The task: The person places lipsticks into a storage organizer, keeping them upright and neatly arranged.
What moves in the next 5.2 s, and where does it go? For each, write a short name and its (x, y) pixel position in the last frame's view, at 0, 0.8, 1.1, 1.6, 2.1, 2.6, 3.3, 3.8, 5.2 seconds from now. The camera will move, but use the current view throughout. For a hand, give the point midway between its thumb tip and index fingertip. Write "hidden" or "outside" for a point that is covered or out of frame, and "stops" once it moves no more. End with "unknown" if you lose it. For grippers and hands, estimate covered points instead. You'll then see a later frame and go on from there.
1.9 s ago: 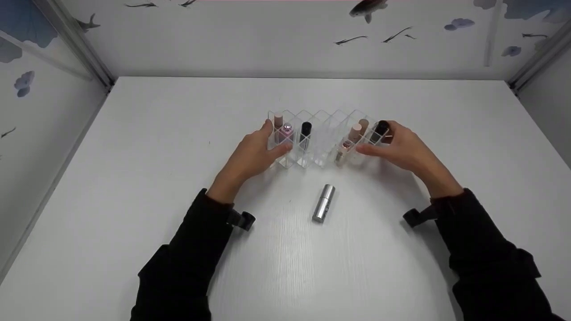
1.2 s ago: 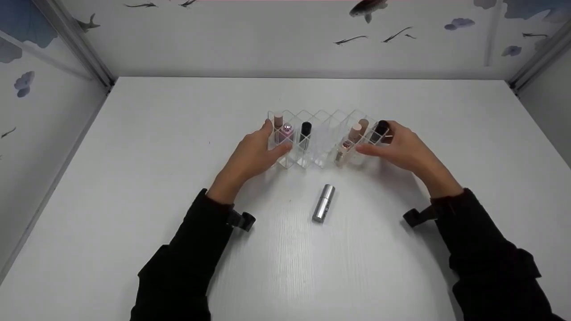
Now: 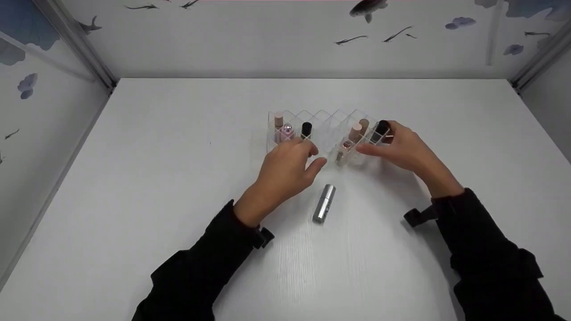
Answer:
silver lipstick tube: (325, 203) (325, 203) (323, 204) (316, 204) (317, 196) (320, 175) (329, 149) stops
left hand: (324, 159) (337, 194) (332, 195) (328, 195) (333, 185) (330, 161) (328, 134) stops

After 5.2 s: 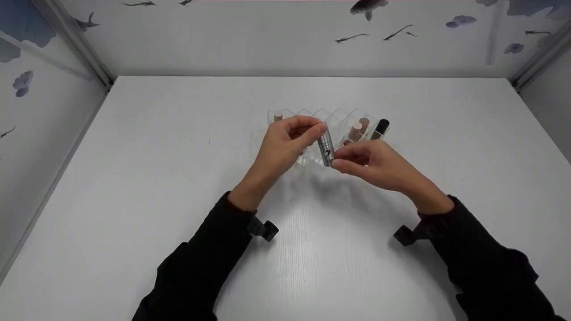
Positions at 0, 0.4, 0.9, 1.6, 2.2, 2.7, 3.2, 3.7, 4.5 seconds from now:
silver lipstick tube: (326, 145) (326, 149) (326, 151) (320, 142) (315, 134) (311, 130) (309, 133) (308, 138) (305, 151)
left hand: (328, 130) (333, 132) (334, 133) (326, 125) (321, 118) (320, 118) (318, 122) (317, 128) (315, 142)
right hand: (336, 165) (334, 172) (333, 174) (355, 136) (376, 121) (376, 130) (374, 134) (375, 135) (373, 139)

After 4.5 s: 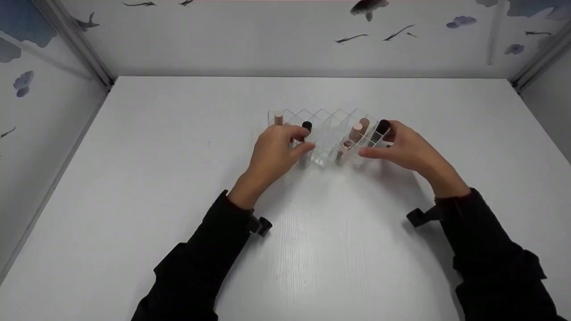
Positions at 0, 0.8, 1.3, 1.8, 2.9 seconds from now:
left hand: (316, 143) (313, 144) (294, 123) (285, 128) (289, 137)

